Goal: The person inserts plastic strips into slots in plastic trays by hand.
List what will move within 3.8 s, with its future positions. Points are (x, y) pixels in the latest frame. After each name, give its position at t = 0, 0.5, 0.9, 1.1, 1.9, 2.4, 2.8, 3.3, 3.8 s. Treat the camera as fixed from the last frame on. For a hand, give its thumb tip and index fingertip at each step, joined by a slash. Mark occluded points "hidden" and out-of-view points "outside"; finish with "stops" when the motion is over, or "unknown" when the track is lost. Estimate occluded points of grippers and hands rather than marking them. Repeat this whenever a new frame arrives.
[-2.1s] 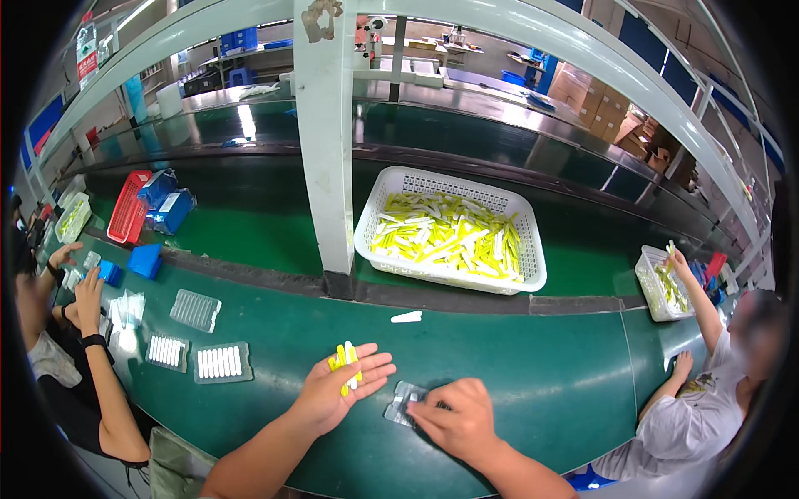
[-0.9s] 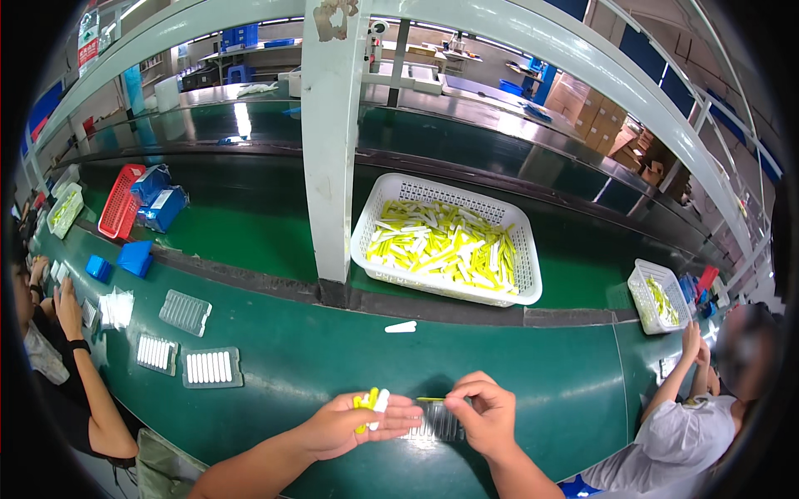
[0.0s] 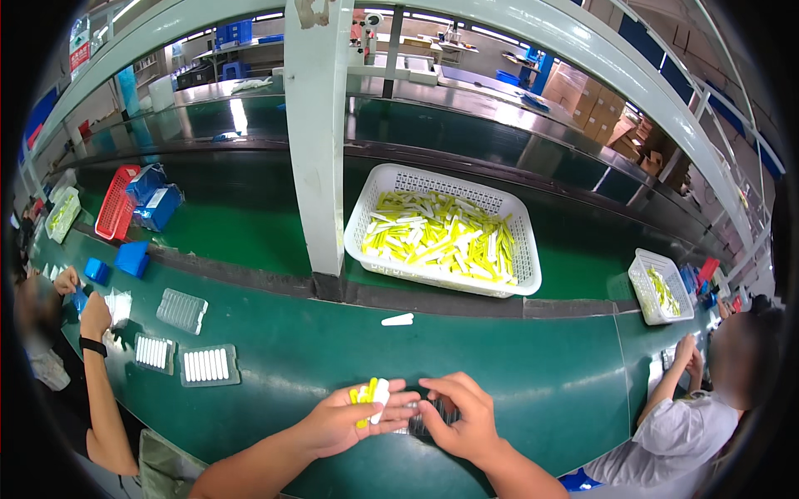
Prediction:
bunch of yellow and white strips: (371, 399) (379, 417) (377, 416) (382, 422) (374, 420) (376, 422) (373, 424) (375, 428) (378, 428)
left hand: (381, 403)/(400, 384) (396, 421)/(415, 399) (399, 427)/(414, 401) (403, 432)/(418, 415) (393, 440)/(407, 408) (397, 442)/(411, 407) (397, 443)/(410, 408) (390, 453)/(408, 414) (390, 447)/(408, 410)
right hand: (417, 410)/(420, 386) (404, 424)/(402, 409) (410, 433)/(404, 417) (410, 436)/(405, 421) (416, 432)/(411, 422) (406, 434)/(402, 417) (410, 439)/(401, 426) (406, 441)/(408, 436) (406, 444)/(402, 435)

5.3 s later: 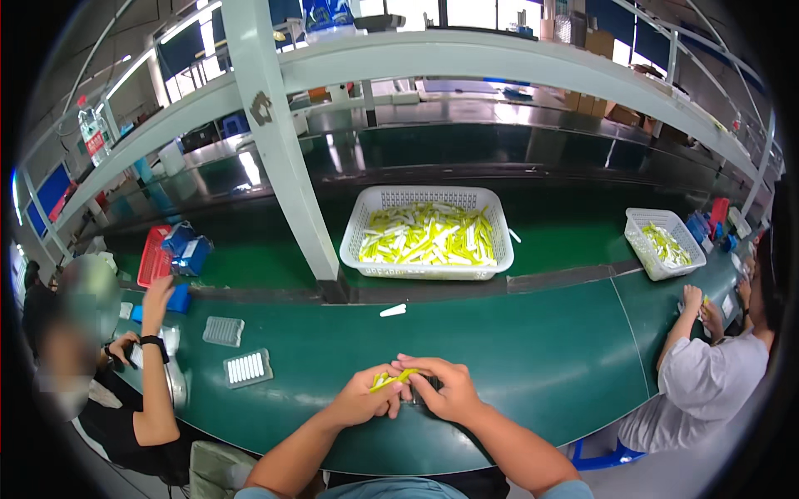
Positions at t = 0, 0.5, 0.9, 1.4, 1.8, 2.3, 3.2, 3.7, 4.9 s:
bunch of yellow and white strips: (385, 379) (376, 374) (382, 374) (382, 381) (347, 360) (358, 376) (360, 385) (372, 395) (371, 390)
yellow and white plastic strip: (401, 377) (397, 372) (406, 376) (407, 377) (428, 360) hidden hidden hidden hidden
yellow and white plastic strip: hidden hidden hidden hidden hidden hidden (379, 382) (433, 363) hidden
left hand: (401, 384)/(407, 382) (394, 374)/(401, 378) (399, 370)/(413, 375) (395, 378)/(414, 371) (361, 361)/(378, 353) (364, 371)/(382, 369) (367, 384)/(386, 382) (384, 395)/(401, 396) (381, 389)/(396, 390)
right hand: (416, 377)/(404, 361) (405, 370)/(404, 361) (410, 374)/(409, 366) (416, 377)/(412, 357) (439, 368)/(441, 366) (422, 408)/(420, 393) (428, 414)/(423, 396) (442, 361)/(441, 358) (424, 389)/(424, 353)

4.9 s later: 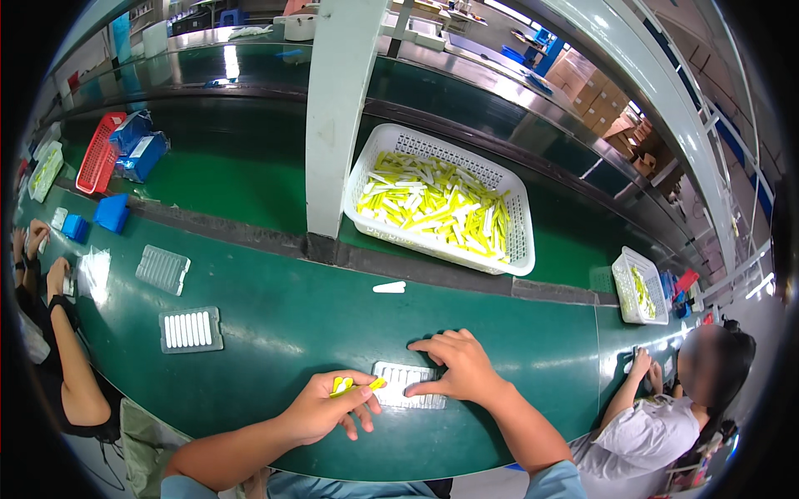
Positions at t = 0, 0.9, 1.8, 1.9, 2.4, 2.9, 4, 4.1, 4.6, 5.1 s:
bunch of yellow and white strips: (351, 387) (352, 390) (357, 403) (358, 402) (367, 408) (361, 408) (129, 355) (132, 366) (235, 413) (241, 414)
clear slotted plastic tray: (409, 385) (411, 387) (410, 385) (410, 385) (408, 383) (412, 386) (285, 339) (263, 331) (178, 324) (168, 321)
clear slotted plastic tray: (162, 269) (162, 269) (162, 269) (162, 269) (162, 269) (162, 269) (162, 269) (162, 269) (162, 269) (217, 275)
clear slotted plastic tray: hidden (145, 341) (145, 341) (145, 341) (145, 341) (145, 341) (132, 344) (134, 357) (213, 396) (260, 401)
clear tray filled with white strips: (190, 329) (190, 329) (190, 329) (190, 329) (190, 329) (190, 329) (190, 329) (190, 329) (123, 315) (116, 309)
yellow and white plastic strip: hidden (430, 381) (439, 392) (434, 389) (441, 392) (449, 394) hidden hidden hidden hidden
left hand: (367, 389)/(380, 388) (373, 401)/(383, 388) (379, 418)/(393, 407) (377, 416)/(391, 403) (379, 424)/(399, 407) (374, 431)/(401, 397) (139, 354)/(129, 331) (144, 363)/(132, 343) (252, 409)/(215, 382) (278, 433)/(247, 374)
right hand: (410, 389)/(415, 348) (432, 401)/(436, 399) (448, 387)/(444, 379) (439, 391)/(435, 380) (425, 404)/(425, 382) (449, 408)/(453, 407) (318, 366)/(313, 322) (294, 357)/(288, 312) (193, 350)/(188, 304) (234, 300)/(239, 283)

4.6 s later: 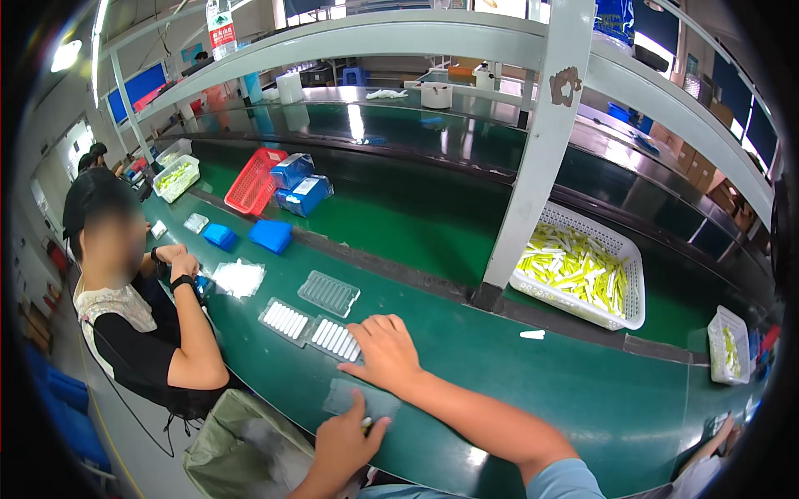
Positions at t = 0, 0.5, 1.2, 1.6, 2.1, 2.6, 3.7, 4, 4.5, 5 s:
bunch of yellow and white strips: (366, 424) (376, 424) (430, 409) (463, 397) (445, 401) (457, 415) (455, 412) (456, 410) (458, 411) (459, 404)
clear slotted plastic tray: (328, 293) (385, 307) (559, 417) (574, 419) (575, 405) stops
clear slotted plastic tray: (361, 403) (410, 412) (506, 408) (522, 409) (509, 403) stops
yellow and white plastic strip: (532, 336) (532, 336) (532, 336) (532, 336) (532, 336) (532, 336) (555, 350) (562, 338) stops
yellow and white plastic strip: hidden hidden hidden hidden hidden hidden hidden hidden (467, 416) (485, 404)
left hand: (386, 423)/(355, 395) (406, 445)/(393, 392) (482, 429)/(482, 383) (472, 413)/(493, 399) (442, 421)/(466, 410) (469, 420)/(488, 422) (467, 417)/(485, 419) (469, 417)/(486, 415) (469, 413)/(488, 412) (473, 409)/(490, 414)
right hand: (345, 365)/(352, 326) (394, 331)/(401, 318) (569, 441)/(572, 432) (554, 442)/(564, 425) (488, 422)/(491, 405) (496, 410)/(491, 395) (565, 353)/(572, 357) (546, 361)/(551, 361) (481, 415)/(482, 392) (503, 405)/(502, 395)

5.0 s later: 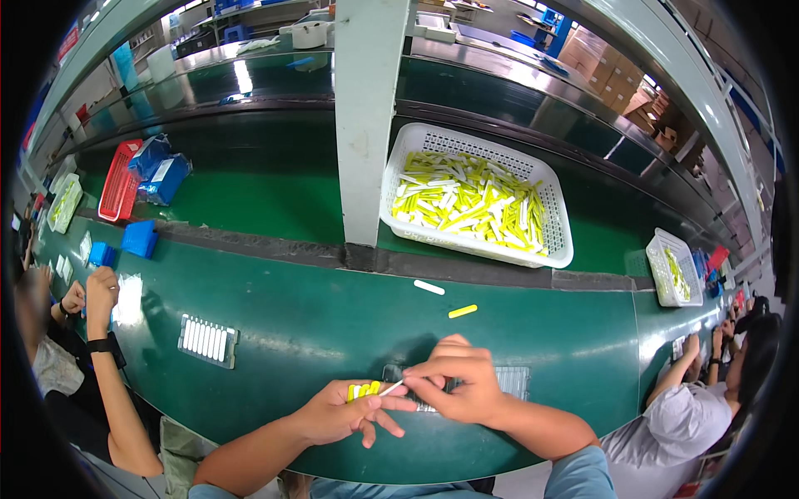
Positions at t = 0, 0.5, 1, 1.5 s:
bunch of yellow and white strips: (363, 390) (356, 383) (346, 376) (351, 376)
yellow and white plastic strip: (391, 388) (394, 386) (409, 377) hidden
left hand: (378, 396)/(403, 393) (374, 386)/(395, 378) (362, 375)/(374, 356) (362, 375)/(379, 361)
right hand: (411, 388)/(405, 379) (415, 393)/(410, 383) (408, 391)/(407, 379) (404, 371)/(399, 347)

